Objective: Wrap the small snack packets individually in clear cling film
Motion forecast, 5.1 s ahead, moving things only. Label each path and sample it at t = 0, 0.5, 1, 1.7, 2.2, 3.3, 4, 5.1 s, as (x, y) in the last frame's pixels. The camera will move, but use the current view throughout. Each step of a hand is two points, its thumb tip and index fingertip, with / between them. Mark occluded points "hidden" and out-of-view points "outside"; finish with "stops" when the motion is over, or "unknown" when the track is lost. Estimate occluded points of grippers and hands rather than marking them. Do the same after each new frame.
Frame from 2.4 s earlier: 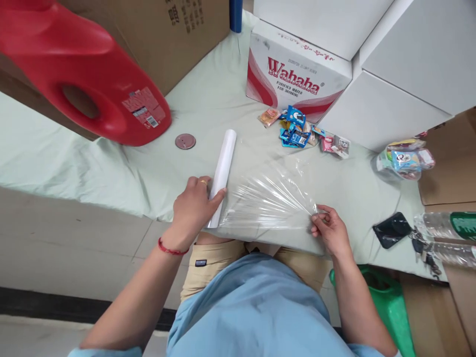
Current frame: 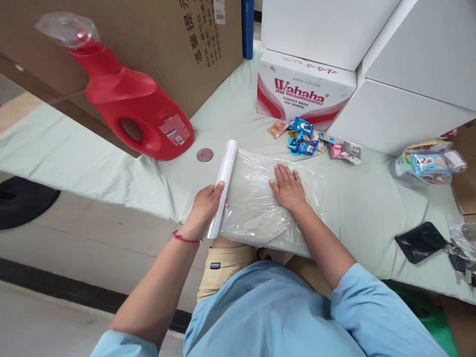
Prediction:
white roll of cling film: (222, 186) (199, 189) (197, 189) (179, 178) (171, 189) stops
dark blue snack packet: (305, 147) (305, 147) (305, 147) (305, 147) (305, 147) (306, 146) (289, 195) (287, 194)
left hand: (224, 182)/(224, 199) (203, 184)/(203, 197) (205, 193)/(200, 192) (181, 188)/(167, 176) (270, 183)/(275, 173) (278, 186)/(277, 169) stops

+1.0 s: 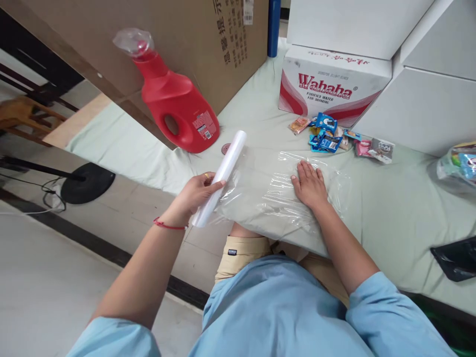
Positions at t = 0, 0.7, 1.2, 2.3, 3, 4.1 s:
white roll of cling film: (221, 178) (205, 168) (199, 177) stops
dark blue snack packet: (327, 144) (327, 144) (327, 144) (328, 142) (307, 190) (305, 189)
left hand: (228, 181)/(223, 182) (207, 177)/(196, 165) (289, 177)/(295, 168) (296, 181)/(296, 164) stops

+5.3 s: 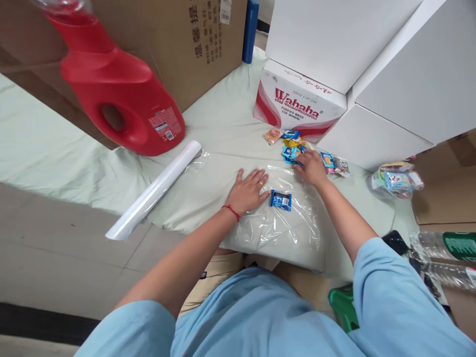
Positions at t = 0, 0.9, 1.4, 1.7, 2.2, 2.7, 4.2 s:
clear cling film sheet: (277, 209) (277, 209) (277, 209) (277, 209) (277, 209) (277, 209) (304, 195)
light blue snack packet: (327, 160) (327, 161) (327, 162) (329, 163) (296, 203) (292, 208) (329, 204)
right hand: (297, 165)/(294, 158) (318, 164)/(316, 157) (326, 170)/(325, 162) (334, 165)/(332, 163) (288, 187)/(285, 185) (284, 196)/(280, 192) (292, 195)/(287, 194)

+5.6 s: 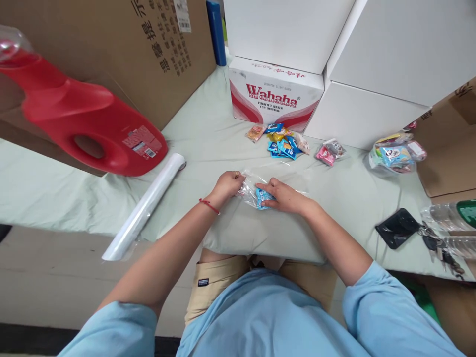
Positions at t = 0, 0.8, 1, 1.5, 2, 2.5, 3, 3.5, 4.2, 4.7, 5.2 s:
clear cling film sheet: (263, 190) (260, 190) (261, 190) (266, 188) (263, 190) (265, 193) (270, 193) (268, 198) (261, 195) (267, 197) (273, 201)
left hand: (247, 178)/(241, 184) (234, 183)/(228, 186) (238, 187)/(230, 189) (248, 184)/(239, 195) (222, 189)/(220, 192) (260, 201)/(264, 196) (263, 199)/(266, 193) (262, 200)/(265, 197) (236, 184)/(231, 183) (264, 201)/(265, 192) (270, 213)/(271, 196)
right hand: (263, 205)/(254, 186) (261, 204)/(255, 187) (261, 204)/(255, 187) (261, 204)/(255, 187) (261, 205)/(256, 187) (264, 191)/(260, 191) (267, 166)/(269, 158) (268, 191)/(264, 191) (262, 205)/(256, 194) (265, 207)/(258, 203) (289, 198)/(294, 192)

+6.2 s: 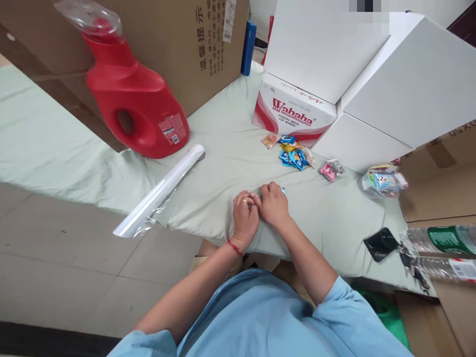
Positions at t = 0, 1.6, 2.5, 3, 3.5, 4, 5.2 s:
white roll of cling film: (161, 189) (161, 189) (175, 188) (231, 195) (260, 199) (274, 206) (255, 208)
clear cling film sheet: (269, 196) (342, 183) stops
clear cling film sheet: hidden hidden hidden hidden (272, 206) (292, 200) (295, 206)
left hand: (250, 205)/(255, 204) (253, 221)/(258, 220) (171, 197)/(164, 204) (232, 210)/(221, 212) (255, 200)/(257, 215) (267, 209)/(272, 213) (269, 215)/(257, 209)
right hand: (254, 194)/(261, 193) (354, 176)/(347, 179) (333, 205)/(328, 206) (262, 188)/(249, 196) (283, 188)/(277, 197) (291, 188)/(285, 197) (328, 198)/(321, 205)

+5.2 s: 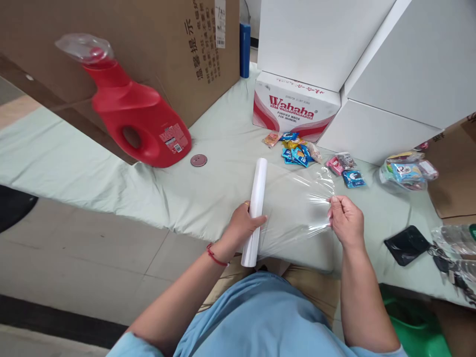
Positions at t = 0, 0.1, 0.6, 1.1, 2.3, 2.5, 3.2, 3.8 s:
white roll of cling film: (255, 210) (254, 207) (246, 198) (243, 194) (234, 191) stops
clear cling film sheet: (297, 206) (295, 205) (284, 204) (281, 204) (282, 201) (283, 202) (286, 198) (291, 193)
left hand: (269, 216)/(257, 211) (263, 212)/(256, 209) (253, 202)/(247, 197) (245, 193)/(241, 187) (274, 215)/(282, 210) (277, 212)/(282, 207) (274, 214)/(282, 207) (278, 206)/(281, 201)
right hand: (332, 196)/(327, 203) (330, 195)/(327, 203) (318, 196)/(317, 203) (318, 199)/(316, 205) (319, 202)/(319, 207) (329, 202)/(329, 206) (308, 201)/(306, 201) (326, 213)/(323, 215)

